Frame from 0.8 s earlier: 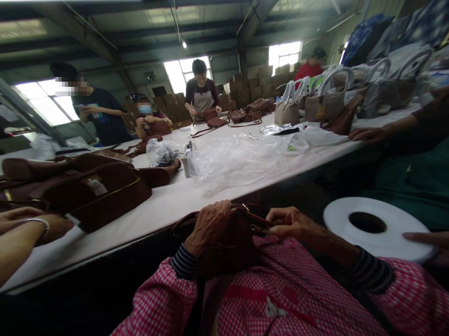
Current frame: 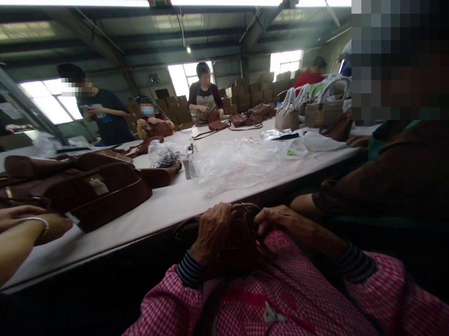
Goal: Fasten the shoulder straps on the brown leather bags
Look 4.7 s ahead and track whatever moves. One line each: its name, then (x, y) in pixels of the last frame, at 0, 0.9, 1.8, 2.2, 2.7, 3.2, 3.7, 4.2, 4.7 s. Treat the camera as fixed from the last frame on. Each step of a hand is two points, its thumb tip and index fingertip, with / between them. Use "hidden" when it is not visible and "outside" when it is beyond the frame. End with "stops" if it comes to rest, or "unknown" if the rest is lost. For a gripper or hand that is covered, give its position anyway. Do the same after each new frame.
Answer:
brown leather shoulder bag: (232, 245) (233, 245) (232, 244) (235, 247) (236, 241) (226, 242) (226, 246) (213, 245) (220, 244)
left hand: (229, 211)/(227, 216) (232, 209)/(228, 214) (230, 209)/(226, 215) (237, 214)/(234, 221) (244, 216)/(241, 213) (207, 228)/(206, 218) (204, 237)/(204, 229) (202, 227)/(194, 227) (193, 231)/(192, 224)
right hand: (260, 214)/(258, 231) (316, 260)/(325, 275) (324, 263)/(319, 261) (253, 217)/(253, 225) (248, 216)/(242, 210) (256, 197)/(256, 196) (259, 184)/(261, 186) (255, 178)/(255, 179) (258, 209)/(251, 206)

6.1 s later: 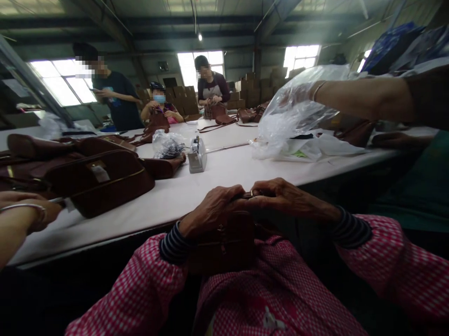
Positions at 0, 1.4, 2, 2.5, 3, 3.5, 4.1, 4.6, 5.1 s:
brown leather shoulder bag: (221, 245) (230, 240) (233, 242) (235, 241) (232, 254) (229, 253) (226, 251) (228, 250) (239, 246)
left hand: (251, 202)/(245, 207) (206, 212)/(211, 216) (202, 213)/(201, 227) (209, 220)/(210, 213) (206, 219)/(206, 217) (202, 220)/(199, 216) (198, 222)/(195, 216) (201, 220)/(194, 215) (254, 201)/(256, 195)
right hand: (249, 202)/(255, 206) (258, 213)/(258, 220) (271, 193)/(274, 197) (258, 227)/(253, 222) (261, 217)/(258, 220) (268, 207)/(261, 206) (267, 202)/(259, 201) (267, 197)/(263, 201) (261, 193)/(259, 195)

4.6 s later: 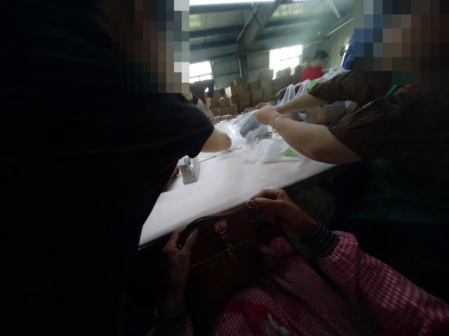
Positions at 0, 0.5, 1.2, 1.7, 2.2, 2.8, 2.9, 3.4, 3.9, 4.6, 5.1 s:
brown leather shoulder bag: (223, 258) (231, 253) (231, 249) (231, 251) (232, 253) (226, 254) (226, 254) (226, 252) (230, 248) (229, 257) (230, 260)
left hand: (195, 230)/(189, 226) (243, 206)/(245, 200) (238, 211)/(237, 213) (236, 214)/(237, 218) (236, 215)/(233, 217) (244, 221)/(239, 212) (245, 217)/(240, 213) (240, 211)/(239, 205) (225, 217)/(226, 209) (224, 226)/(224, 219) (222, 229)/(220, 225)
right hand: (255, 201)/(253, 204) (247, 198)/(247, 200) (247, 211)/(243, 203) (239, 219)/(235, 214) (238, 216)/(236, 211) (240, 215)/(234, 199) (241, 214)/(234, 195) (249, 219)/(239, 214) (250, 189)/(251, 194) (271, 175)/(279, 182) (238, 228)/(235, 222)

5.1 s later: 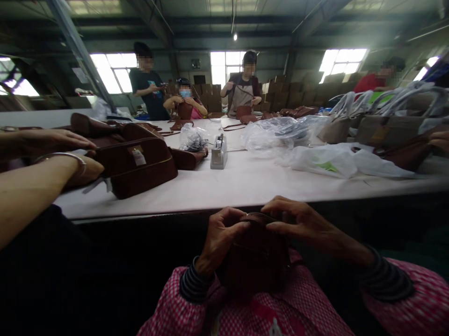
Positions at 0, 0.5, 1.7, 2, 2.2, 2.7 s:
brown leather shoulder bag: (253, 257) (247, 267) (248, 245) (250, 244) (250, 247) (247, 243)
left hand: (249, 224)/(246, 219) (244, 227)/(241, 224) (259, 229)/(260, 222) (253, 227)/(252, 220) (253, 220)/(256, 217) (248, 214)/(245, 211)
right hand: (269, 228)/(264, 221) (240, 231)/(238, 229) (263, 223)/(261, 227) (266, 221)/(267, 226) (265, 222)/(260, 215) (266, 218)/(259, 214)

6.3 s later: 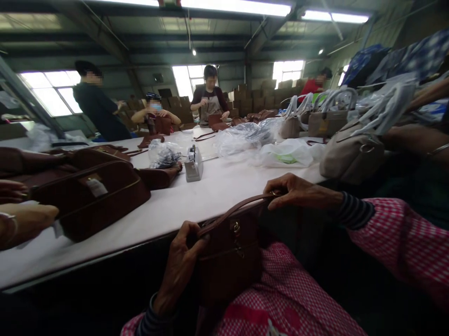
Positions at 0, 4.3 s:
left hand: (207, 235)/(201, 236) (216, 170)/(214, 176)
right hand: (268, 204)/(268, 204) outside

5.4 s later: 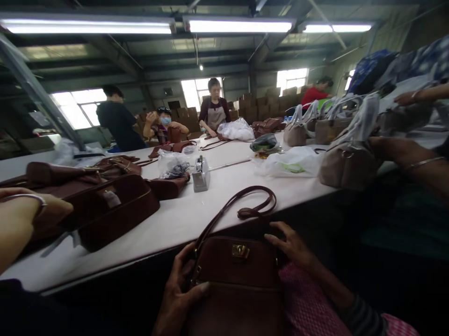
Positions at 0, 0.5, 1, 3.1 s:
brown leather shoulder bag: (235, 285) (228, 286) (238, 281) (332, 270)
left hand: (209, 277)/(193, 243) (202, 288)/(186, 255) unknown
right hand: (265, 233)/(265, 230) (322, 196)/(327, 195) (329, 182)/(309, 174) (391, 171)/(361, 157)

